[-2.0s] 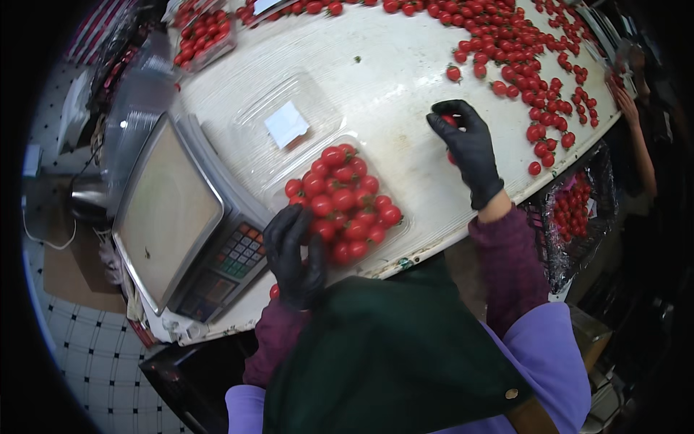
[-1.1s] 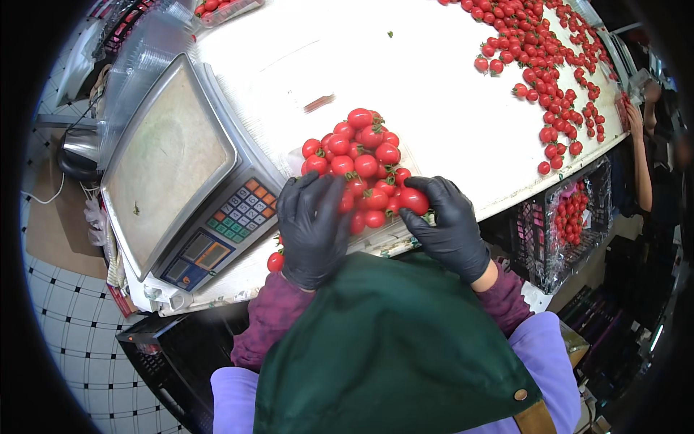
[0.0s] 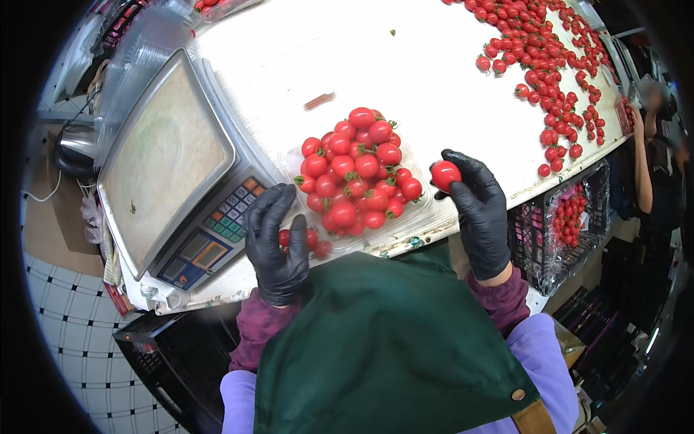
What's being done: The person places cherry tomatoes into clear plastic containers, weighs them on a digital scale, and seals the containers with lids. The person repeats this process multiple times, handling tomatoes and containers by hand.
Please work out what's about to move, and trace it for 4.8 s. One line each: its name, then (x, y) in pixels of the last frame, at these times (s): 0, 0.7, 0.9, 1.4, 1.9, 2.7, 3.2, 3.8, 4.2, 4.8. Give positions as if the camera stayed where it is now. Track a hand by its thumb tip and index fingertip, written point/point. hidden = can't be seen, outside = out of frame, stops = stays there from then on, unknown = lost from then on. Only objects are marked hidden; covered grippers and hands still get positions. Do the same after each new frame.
clear plastic clamshell container of cherry tomatoes: (354, 168) (353, 164) (366, 141) (381, 133) (376, 130) (373, 133) (381, 129) (427, 115) (426, 103) (377, 133)
red cherry tomato: (445, 175) (427, 114) (427, 114) (427, 114) (427, 114) (427, 114) (427, 114) (427, 114) hidden hidden
red cherry tomato: (309, 239) (309, 239) (309, 239) (306, 238) (327, 139) (326, 140) (326, 140) hidden hidden hidden
left hand: (302, 221)/(293, 194) (269, 251)/(267, 238) (308, 249)/(302, 223) (307, 245)/(304, 227) (313, 174)/(320, 138) (367, 215)/(377, 177) (347, 170)/(356, 132) (401, 98)/(419, 56) (363, 70)/(365, 68) (328, 131)/(329, 118)
right hand: (444, 186)/(440, 157) (415, 211)/(406, 217) (455, 176)/(442, 176) (440, 195)/(437, 194) (405, 186)/(410, 154) (433, 186)/(424, 195) (421, 194)/(424, 200) (481, 174)/(470, 170) (493, 140)/(483, 132) (442, 118)/(436, 111)

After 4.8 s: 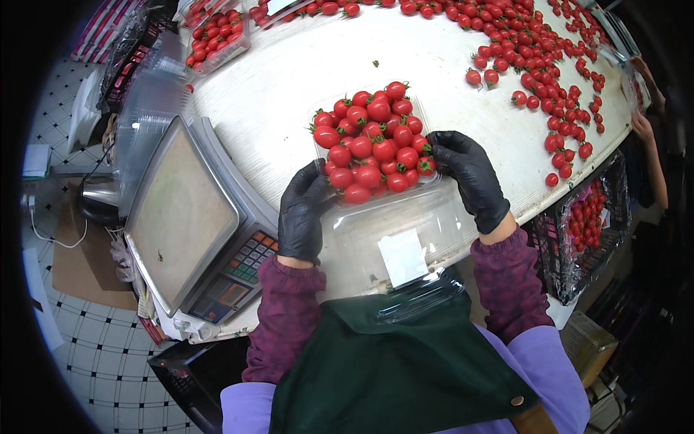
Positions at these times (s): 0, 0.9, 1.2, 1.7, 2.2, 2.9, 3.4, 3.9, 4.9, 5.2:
red cherry tomato: hidden hidden hidden hidden hidden hidden (425, 167) (439, 196) (423, 188) (501, 198)
left hand: (325, 178)/(327, 163) (292, 156)/(315, 137) (306, 163)/(322, 141) (302, 174)/(313, 152) (319, 205)/(318, 174) (361, 219)/(336, 187) (350, 214)/(333, 185) (348, 215)/(333, 186) (341, 214)/(328, 187) (340, 215)/(328, 189)
right hand: (436, 147)/(430, 139) (454, 116)/(442, 110) (457, 135)/(435, 121) (449, 143)/(429, 129) (429, 198)/(440, 154) (385, 192)/(366, 165) (438, 156)/(421, 149) (451, 187)/(433, 182) (423, 193)/(420, 177) (505, 198)/(496, 183)

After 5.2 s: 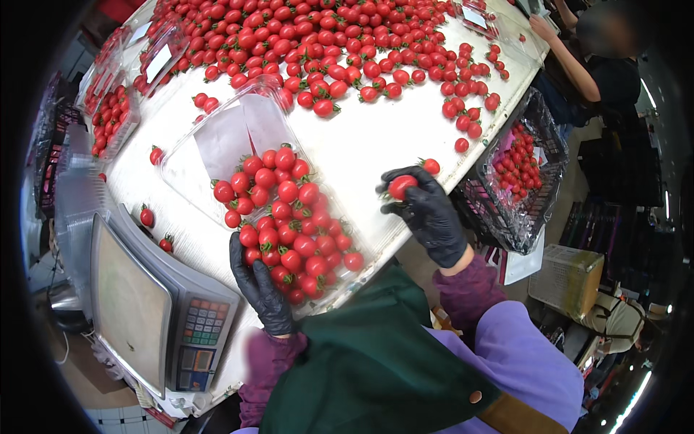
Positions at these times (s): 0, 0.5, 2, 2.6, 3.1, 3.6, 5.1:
clear plastic clamshell container of cherry tomatoes: (269, 201) (266, 204) (268, 202) (273, 207) (275, 196) (273, 195) (279, 219)
red cherry tomato: hidden (310, 193) (351, 191) hidden hidden hidden hidden
left hand: (256, 260)/(238, 238) (261, 260)/(241, 237) (265, 257)/(232, 227) (227, 249)/(225, 220) (234, 236)/(223, 212) (240, 234)/(226, 207) (207, 238)/(220, 206)
right hand: (406, 185)/(394, 174) (408, 177)/(417, 164) (350, 196)/(341, 181) (442, 157)/(418, 154) (311, 177)/(300, 146) (305, 182)/(299, 148) (326, 147)/(295, 157)

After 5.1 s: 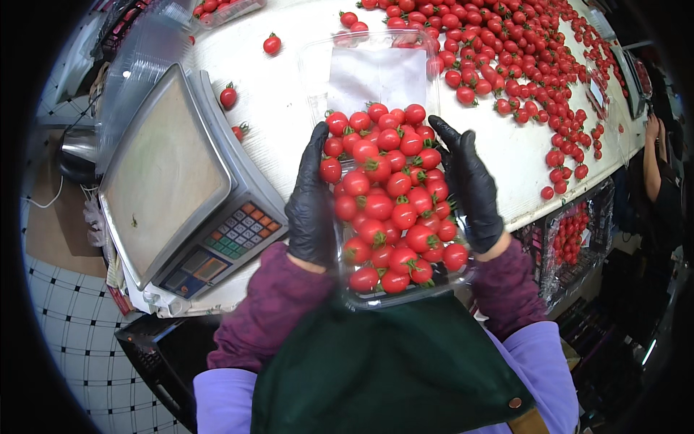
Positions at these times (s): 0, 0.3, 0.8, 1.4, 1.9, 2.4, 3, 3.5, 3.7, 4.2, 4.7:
clear plastic clamshell container of cherry tomatoes: (385, 168) (400, 271) (380, 246) (381, 239) (381, 239) (381, 239) (380, 239) (218, 180) (164, 178) (150, 174) (150, 174)
small handful of cherry tomatoes: hidden (279, 275) (279, 275) (279, 275) (279, 275) (279, 275) (279, 275) (279, 275) (279, 275) (291, 267) (334, 260)
left hand: (308, 146)/(332, 123) (317, 244)/(337, 216) (324, 271)/(322, 239) (324, 286)/(316, 235) (361, 257)/(363, 229) (363, 265)/(374, 236) (328, 269)/(335, 274) (158, 253)/(168, 226) (180, 292)/(185, 273) (307, 277)/(295, 245) (337, 270)/(329, 240)
right hand: (468, 132)/(427, 123) (487, 200)/(439, 208) (462, 246)/(431, 234) (455, 245)/(462, 225) (425, 257)/(417, 225) (445, 194)/(436, 175) (414, 153)/(416, 154) (327, 112)/(336, 121) (230, 160)/(236, 165) (404, 251)/(404, 227) (330, 268)/(325, 251)

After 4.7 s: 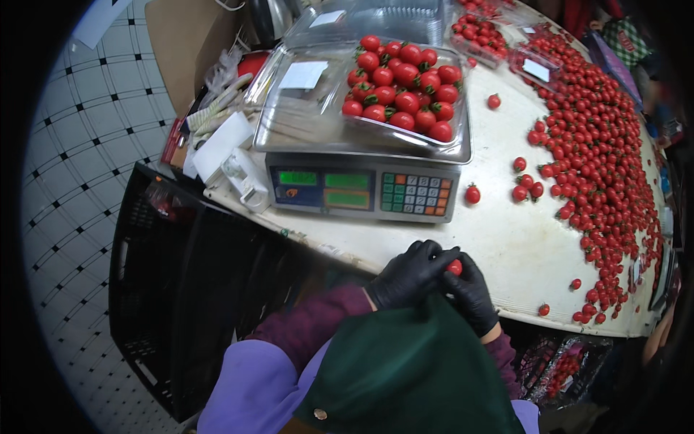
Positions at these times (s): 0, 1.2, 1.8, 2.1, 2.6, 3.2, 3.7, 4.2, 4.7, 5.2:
clear plastic clamshell container of cherry tomatoes: (388, 90) (388, 90) (388, 90) (388, 90) (388, 90) (388, 90) (388, 90) (388, 90) (389, 90) (480, 161)
red cherry tomato: (473, 194) (473, 194) (473, 194) (473, 194) (473, 194) (470, 197) (461, 82) (419, 48) (414, 62) hidden
small handful of cherry tomatoes: (453, 267) (428, 255) (484, 249) (509, 251) hidden hidden hidden hidden hidden hidden
left hand: (440, 278)/(456, 251) (435, 266)/(436, 237) (433, 267)/(438, 244) (433, 267)/(438, 248) (417, 245)/(427, 223) (290, 155)/(302, 131) (283, 158)/(292, 132) (277, 167)/(291, 144) (292, 96)/(306, 88) (410, 138)/(404, 88)
right hand: (444, 271)/(443, 258) (459, 256)/(454, 249) (478, 253)/(482, 237) (507, 256)/(511, 240) (534, 220)/(527, 214) (471, 193)/(482, 180) (473, 77)/(457, 69) (419, 49)/(413, 32) (461, 85)/(464, 107) (533, 205)/(534, 212)

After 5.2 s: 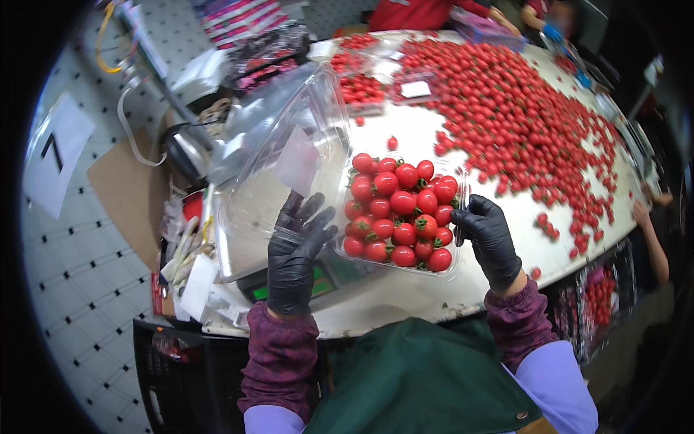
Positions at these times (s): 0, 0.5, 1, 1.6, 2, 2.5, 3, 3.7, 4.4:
clear plastic clamshell container of cherry tomatoes: (385, 208) (461, 261) (449, 253) (452, 248) (329, 205) (312, 201) (312, 201) (312, 201) (319, 197)
left hand: (322, 225)/(303, 189) (422, 248)/(429, 210) (442, 308)/(463, 282) (447, 300)/(467, 282) (321, 258)/(326, 230) (261, 327)/(265, 320) (268, 325)/(274, 312) (251, 321)/(265, 312) (298, 205)/(293, 182)
right hand: (453, 209)/(459, 213) (478, 289)/(472, 288) (486, 257)/(487, 251) (498, 258)/(500, 254) (411, 188)/(400, 183) (264, 321)/(259, 314) (245, 308)/(253, 303) (330, 363)/(342, 364) (371, 303)/(375, 302)

